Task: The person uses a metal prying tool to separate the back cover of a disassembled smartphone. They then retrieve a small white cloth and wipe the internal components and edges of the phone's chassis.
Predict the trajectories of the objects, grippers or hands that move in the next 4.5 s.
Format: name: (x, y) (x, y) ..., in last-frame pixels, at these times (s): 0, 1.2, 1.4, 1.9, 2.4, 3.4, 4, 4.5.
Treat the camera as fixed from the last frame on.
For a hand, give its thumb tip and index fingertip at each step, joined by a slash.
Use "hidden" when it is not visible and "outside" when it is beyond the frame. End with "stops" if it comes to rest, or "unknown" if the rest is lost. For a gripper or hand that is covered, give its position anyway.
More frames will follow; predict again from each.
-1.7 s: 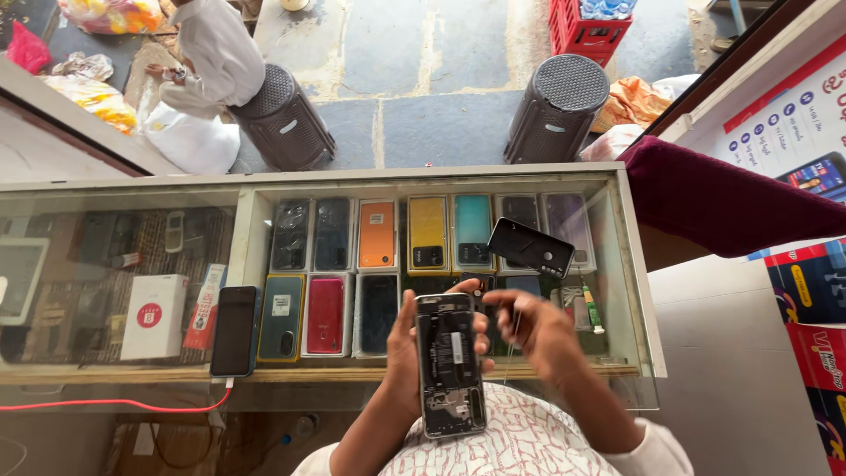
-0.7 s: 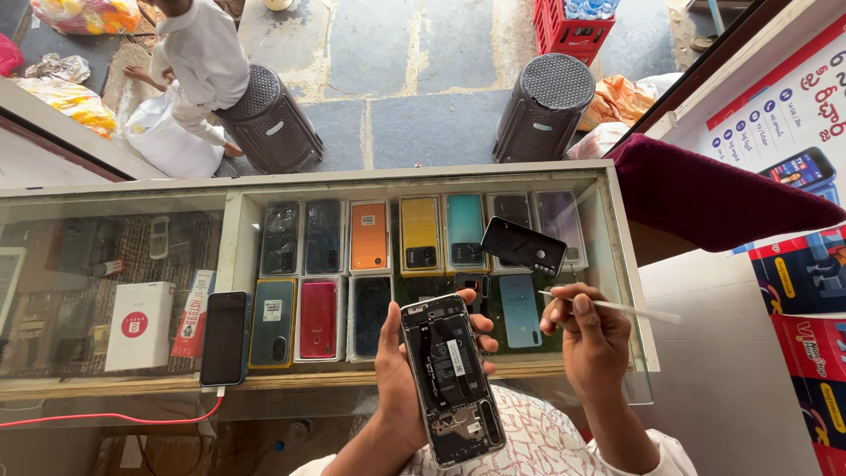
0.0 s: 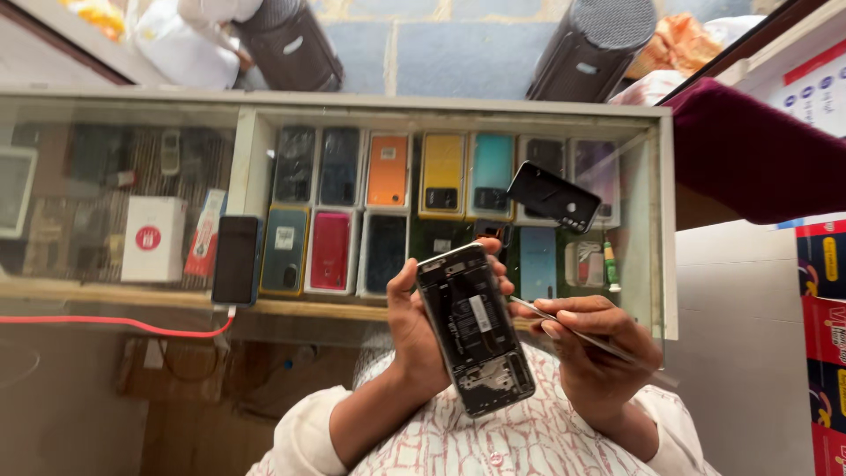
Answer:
opened smartphone with exposed battery: (475, 329) (471, 333) (470, 335) (463, 338) (462, 338) (386, 381) outside outside
flat metal prying tool: (592, 340) (526, 369) (523, 384) (510, 416) (497, 428) (539, 287) (540, 339) hidden
left hand: (409, 256)/(491, 243) (404, 268)/(475, 247) (406, 269)/(477, 251) (399, 276)/(469, 255) (396, 278)/(464, 257) (355, 303)/(422, 307) outside outside
right hand: (554, 320)/(563, 314) (516, 343)/(533, 342) (514, 348)/(528, 348) (509, 353)/(521, 351) (502, 349)/(515, 349) (530, 285)/(547, 288) outside outside

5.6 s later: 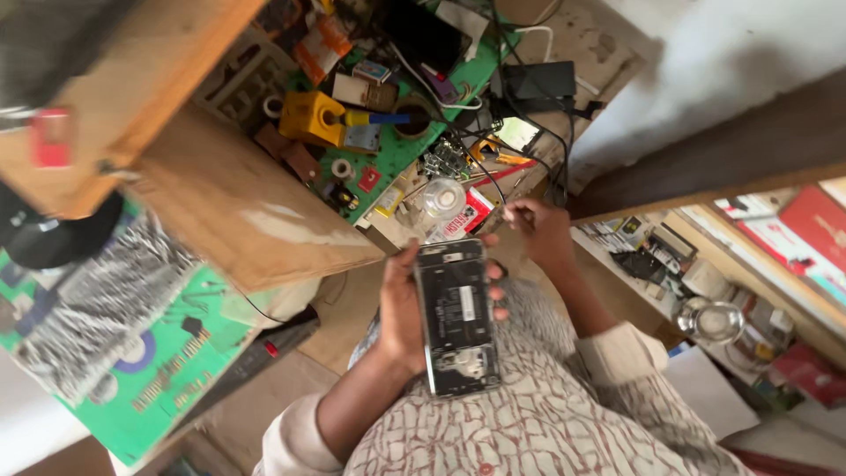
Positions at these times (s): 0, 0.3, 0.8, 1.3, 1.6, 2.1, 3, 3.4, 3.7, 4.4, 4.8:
opened smartphone with exposed battery: (457, 317) (472, 291) (514, 312) (524, 336) (517, 334) (506, 347) (505, 316) stops
clear plastic bottle: (443, 200) (443, 200) (443, 200) (443, 200) (443, 200) (517, 79) outside stops
red and white glue tube: (463, 218) (463, 218) (463, 218) (463, 218) (463, 218) (463, 218) (463, 218) (453, 232) (472, 143) (390, 45) (396, 55)
thin red-handled tool: (505, 172) (484, 183) (476, 183) (491, 178) (548, 155) (548, 155) (548, 155) (548, 155) (548, 155) (548, 155) (498, 176)
left hand: (414, 237)/(493, 238) (394, 243)/(466, 207) (428, 303)/(470, 244) (435, 335)/(471, 268) (431, 331)/(467, 268) (422, 345)/(455, 280) (418, 318)/(453, 253) (416, 321)/(453, 257) (414, 323)/(452, 259) (412, 319)/(452, 255) (415, 314)/(454, 253)
right hand: (508, 212)/(508, 206) (490, 191)/(492, 182) (469, 193)/(462, 182) (474, 177)/(471, 172) (459, 213)/(443, 161) (501, 90)/(512, 61) (516, 32)/(516, 22) (446, 246)/(416, 231) (455, 156)/(461, 131) (393, 43)/(381, 0) (472, 183)/(467, 175)

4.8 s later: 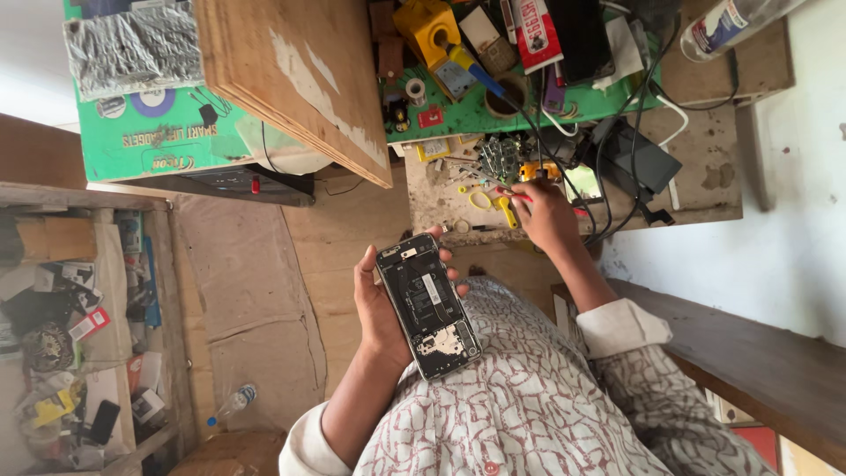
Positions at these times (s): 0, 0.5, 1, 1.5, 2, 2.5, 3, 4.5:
thin red-handled tool: (518, 196) (508, 205) (537, 212) stops
black smartphone: (583, 38) (583, 38) (583, 38) (583, 38) (583, 38) (575, 22) (560, 32) (548, 51)
left hand: (369, 247)/(439, 229) (364, 255)/(434, 237) (377, 250)/(448, 235) (378, 250)/(449, 235) (380, 248)/(450, 234) (377, 245)/(447, 231) (381, 237)/(452, 227) (378, 226)/(449, 218)
right hand: (510, 192)/(512, 183) (511, 198)/(512, 193) (565, 204)/(569, 195) (497, 180)/(496, 165) (564, 131)/(565, 125) (557, 55)/(589, 31) (564, 64)/(555, 57) (591, 102)/(611, 64)

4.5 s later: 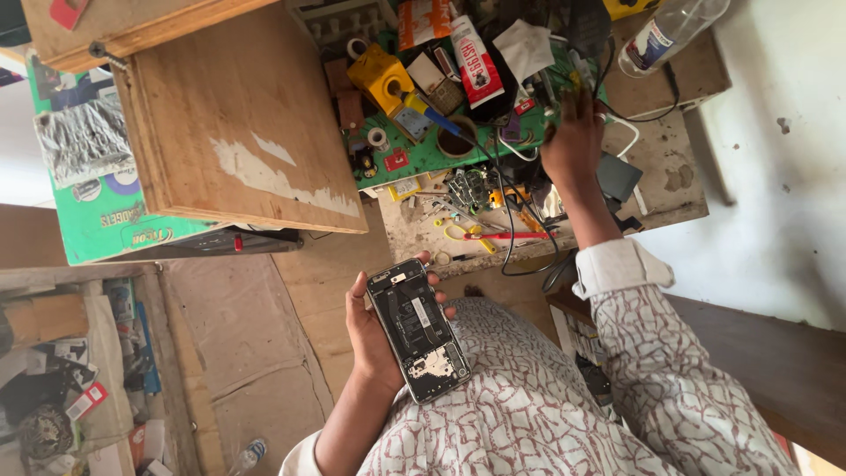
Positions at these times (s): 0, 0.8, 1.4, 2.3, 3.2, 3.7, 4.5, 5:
opened smartphone with exposed battery: (418, 329) (406, 329) (410, 334) (420, 363) (252, 415) (292, 397) (200, 439) outside
yellow-handled screwdriver: hidden hidden (568, 68) (582, 283) hidden hidden hidden (152, 322)
left hand: (359, 274)/(427, 255) (343, 276)/(412, 252) (347, 280)/(416, 256) (332, 323)/(407, 284) (157, 398)/(225, 340) (201, 369)/(270, 320) (111, 439)/(158, 377) outside
right hand: (549, 122)/(562, 86) (570, 97)/(576, 76) (573, 82)/(583, 70) (608, 286)/(585, 279) (499, 288)/(501, 261) (595, 21)/(611, 28) unknown

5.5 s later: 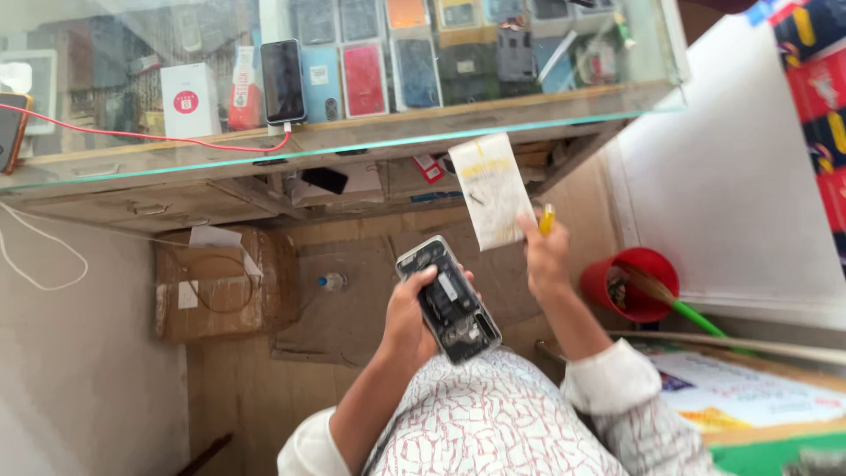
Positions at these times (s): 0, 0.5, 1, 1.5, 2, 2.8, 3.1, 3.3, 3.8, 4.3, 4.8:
opened smartphone with exposed battery: (448, 300) (435, 170) (450, 114) (448, 97) (444, 90) (450, 92) stops
yellow-handled screwdriver: (546, 221) (519, 129) (509, 126) (496, 122) (520, 113) (479, 122) stops
white cloth-like packet with yellow print: (492, 190) (459, 75) stops
left hand: (433, 269)/(453, 262) (428, 146)/(423, 137) (447, 106)/(424, 79) (443, 96)/(414, 65) (465, 111)/(425, 55) (475, 126)/(438, 56) stops
right hand: (522, 207)/(525, 209) (502, 112)/(505, 120) (496, 117)/(499, 118) (487, 116)/(485, 115) (509, 102)/(500, 102) (472, 115)/(471, 97) (470, 114)/(469, 97) (469, 110)/(468, 99) stops

